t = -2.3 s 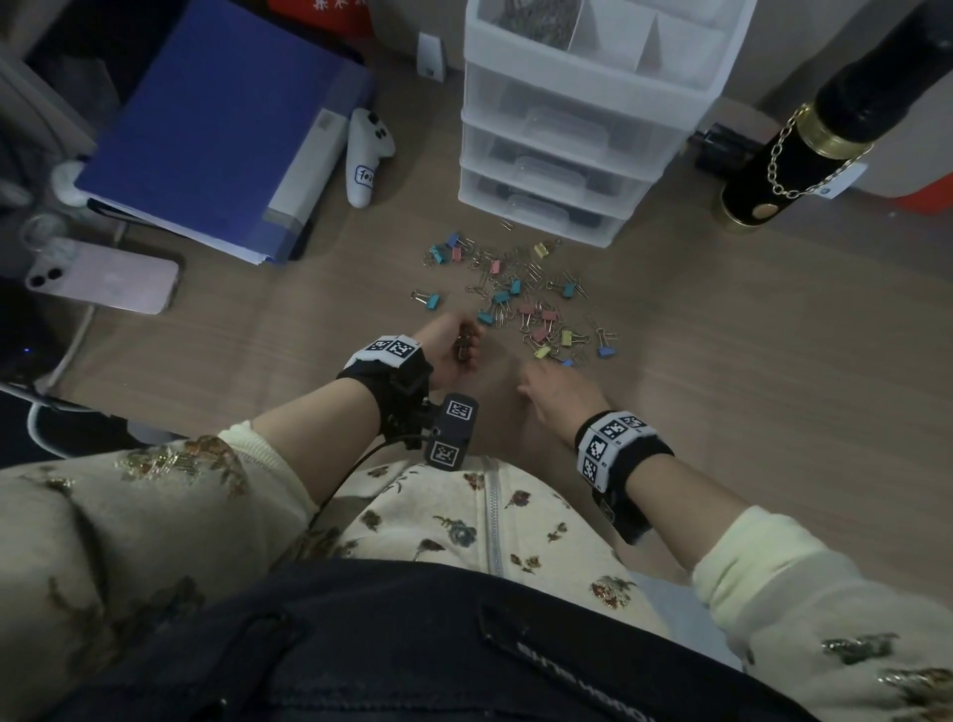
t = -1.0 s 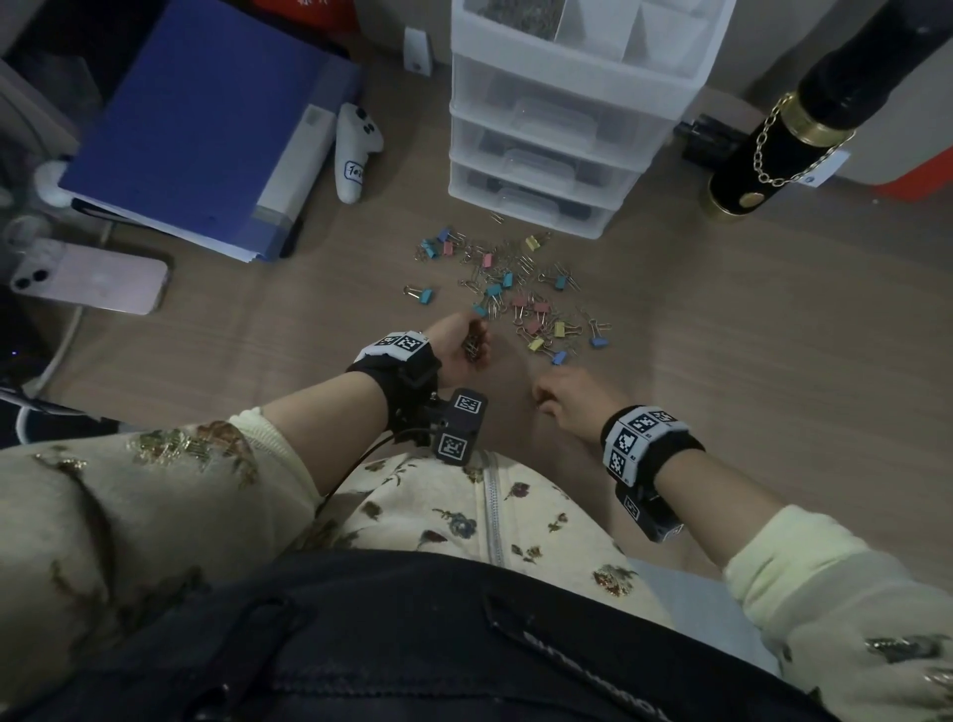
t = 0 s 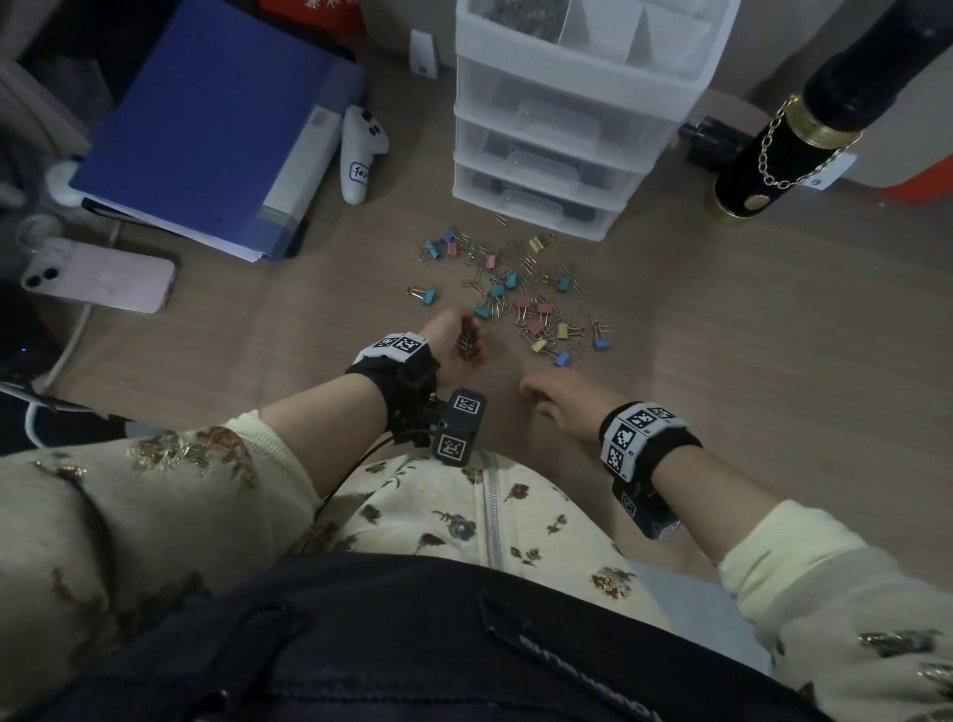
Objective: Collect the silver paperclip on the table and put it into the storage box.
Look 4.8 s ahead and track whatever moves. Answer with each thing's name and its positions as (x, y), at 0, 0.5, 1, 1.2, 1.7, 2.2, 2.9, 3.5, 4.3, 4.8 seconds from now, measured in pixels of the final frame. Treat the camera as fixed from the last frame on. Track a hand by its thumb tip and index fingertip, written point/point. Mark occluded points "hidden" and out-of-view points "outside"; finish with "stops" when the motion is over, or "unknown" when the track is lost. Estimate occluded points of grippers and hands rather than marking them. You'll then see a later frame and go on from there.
bunch of silver paperclips: (466, 342) (465, 342) (466, 342) (464, 341) (465, 339) (465, 340) (467, 338) (485, 343) (455, 321) (465, 321)
left hand: (470, 320)/(474, 324) (469, 318)/(474, 324) (470, 318)/(474, 323) (470, 319)/(473, 323) (471, 320)/(474, 323) (472, 319)/(474, 321) (472, 319)/(475, 322) (494, 317)/(510, 324) (470, 297)/(465, 302) (474, 296)/(476, 302)
right hand: (541, 405)/(527, 398) (541, 396)/(533, 393) (525, 394)/(522, 385) (527, 398)/(528, 384) (537, 395)/(533, 395) (538, 402)/(543, 402) (530, 402)/(532, 402) (495, 328)/(492, 324) (522, 270)/(501, 237) (523, 300)/(525, 294)

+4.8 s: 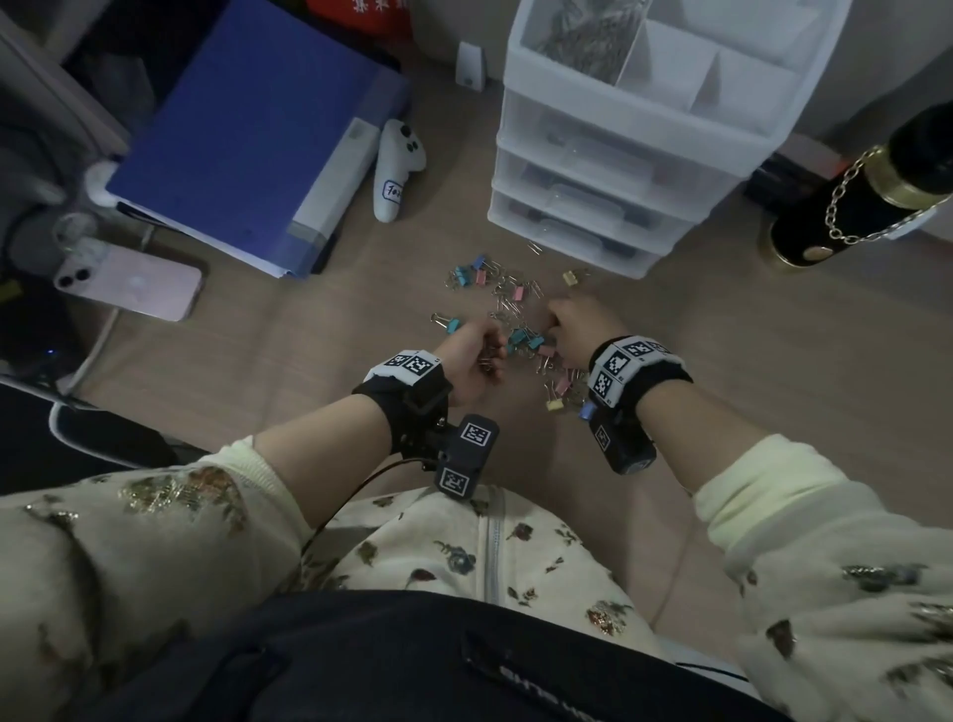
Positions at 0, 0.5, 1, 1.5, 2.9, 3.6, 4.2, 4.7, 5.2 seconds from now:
bunch of silver paperclips: (485, 357) (507, 362) (494, 369) (492, 366) (483, 371) (462, 366) (474, 362) (450, 358) (444, 358)
left hand: (497, 331)/(499, 340) (508, 338)/(530, 342) (505, 345)/(508, 353) (501, 345)/(514, 352) (500, 338)/(490, 351) (469, 334)/(467, 350) (476, 326)/(495, 326) (461, 327)/(454, 342) (456, 331)/(450, 342)
right hand: (549, 336)/(551, 331) (518, 329)/(512, 330) (538, 332)/(525, 324) (617, 340)/(599, 290) (581, 316)/(599, 302) (506, 340)/(495, 330) (480, 338)/(472, 333) (490, 357)/(500, 327) (501, 364)/(488, 350)

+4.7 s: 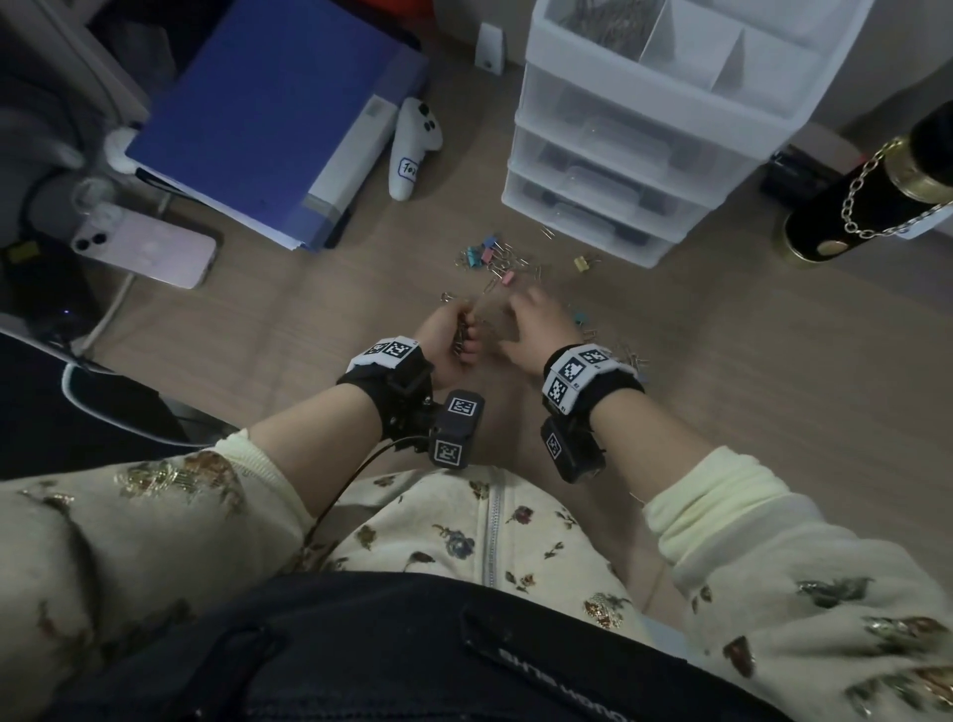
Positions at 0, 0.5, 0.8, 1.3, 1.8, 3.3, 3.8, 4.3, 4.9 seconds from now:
left hand: (472, 307)/(465, 321) (468, 311)/(461, 320) (471, 312)/(480, 325) (474, 313)/(481, 323) (477, 311)/(465, 321) (460, 310)/(475, 318) (477, 306)/(491, 315) (471, 313)/(479, 323) (474, 309)/(483, 321)
right hand: (500, 339)/(511, 310) (511, 346)/(498, 332) (506, 317)/(497, 312) (491, 303)/(475, 300) (482, 320)/(466, 314) (500, 332)/(504, 326) (482, 318)/(484, 317) (546, 328)/(548, 315) (547, 312)/(548, 310)

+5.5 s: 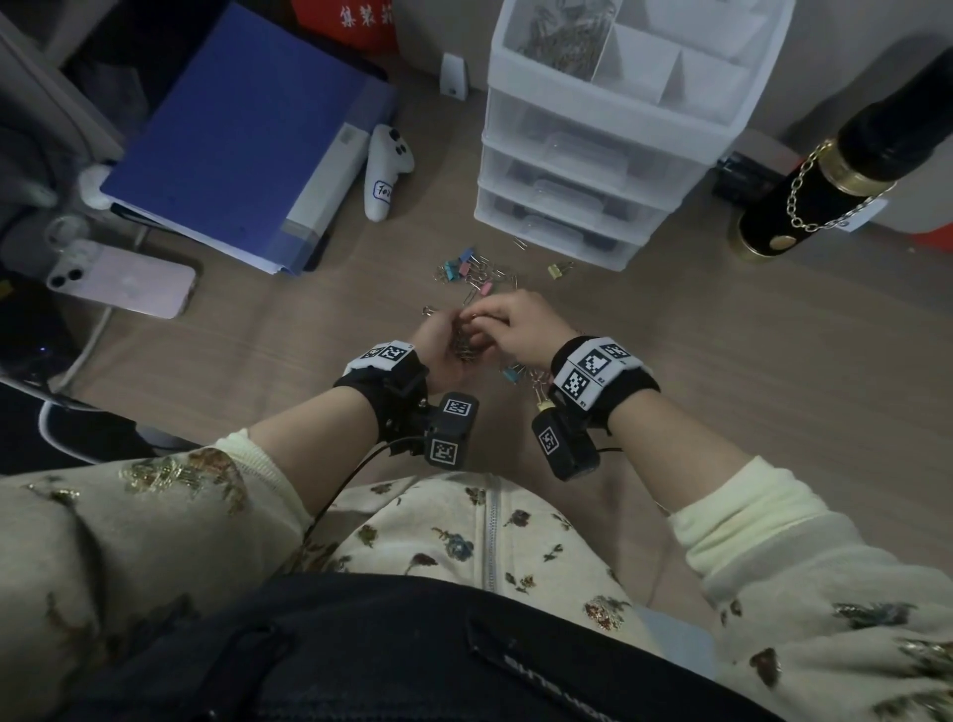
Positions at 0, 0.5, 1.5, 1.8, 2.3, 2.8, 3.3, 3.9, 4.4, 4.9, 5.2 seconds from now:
bunch of silver paperclips: (463, 345) (467, 346) (438, 346) (447, 348) (443, 348) (441, 348) (451, 351) (426, 341) (441, 333) (455, 282) (480, 145)
left hand: (470, 310)/(491, 313) (474, 309)/(502, 321) (448, 323)/(451, 329) (452, 327)/(471, 331) (447, 325)/(469, 328) (442, 323)/(463, 327) (453, 318)/(475, 311) (435, 316)/(440, 326) (438, 310)/(452, 314) (457, 266)/(466, 267) (492, 117)/(497, 126)
right hand: (475, 319)/(461, 315) (466, 333)/(461, 317) (499, 355)/(499, 333) (515, 354)/(514, 348) (482, 372)/(486, 344) (499, 363)/(491, 356) (459, 320)/(448, 324) (491, 337)/(487, 334) (458, 315)/(454, 314) (482, 266)/(468, 260) (542, 101)/(523, 98)

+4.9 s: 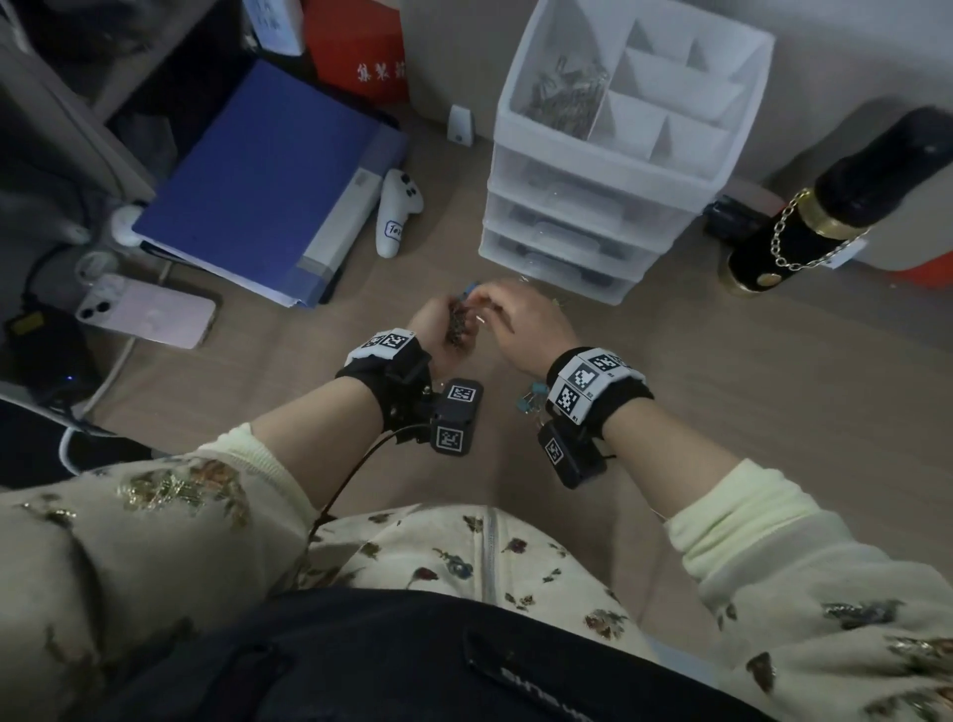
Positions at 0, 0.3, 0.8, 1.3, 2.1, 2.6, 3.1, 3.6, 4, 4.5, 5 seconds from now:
bunch of silver paperclips: (459, 320) (483, 202) (579, 59) hidden hidden hidden hidden hidden hidden hidden hidden
left hand: (460, 305)/(469, 307) (494, 177)/(499, 187) (568, 6)/(598, 25) outside/(595, 15) (470, 108)/(494, 115) (435, 269)/(454, 261) (441, 276)/(456, 271) (430, 280)/(445, 278) (448, 285)/(468, 290) (431, 296)/(433, 294) (424, 303)/(429, 301)
right hand: (484, 307)/(471, 302) (539, 169)/(522, 164) (595, 94)/(605, 72) (596, 75)/(597, 46) (529, 255)/(512, 245) (519, 315)/(512, 292) (506, 326)/(495, 301) (506, 348)/(498, 347) (485, 309)/(478, 306) (512, 323)/(513, 309) (502, 358)/(498, 357)

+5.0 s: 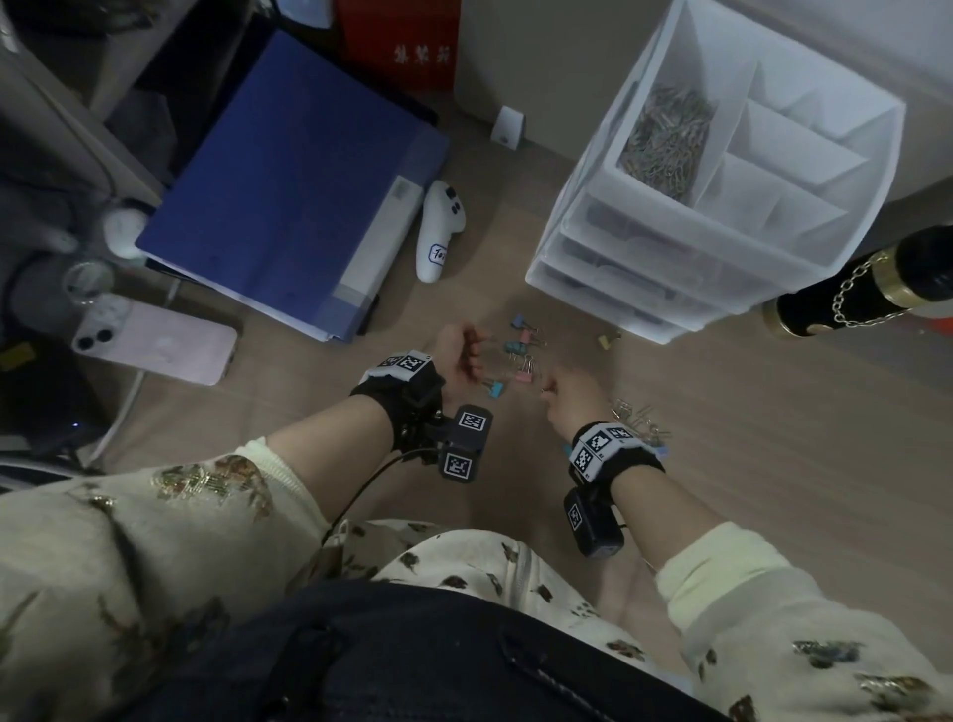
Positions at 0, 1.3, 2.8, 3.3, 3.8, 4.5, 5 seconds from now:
small bunch of silver paperclips: (468, 359) (471, 363) (464, 360) (469, 363) (456, 366) (462, 366) (442, 364)
left hand: (474, 335)/(484, 338) (482, 340)/(482, 346) (471, 334)/(472, 340) (477, 341)/(480, 345) (465, 342)/(466, 349) (469, 344)/(478, 352) (456, 339)/(453, 345)
right hand: (552, 395)/(546, 392) (538, 342)/(544, 328) (566, 346)/(573, 346) (553, 378)/(556, 372) (552, 390)/(552, 383) (495, 349)/(485, 346) (523, 380)/(514, 367)

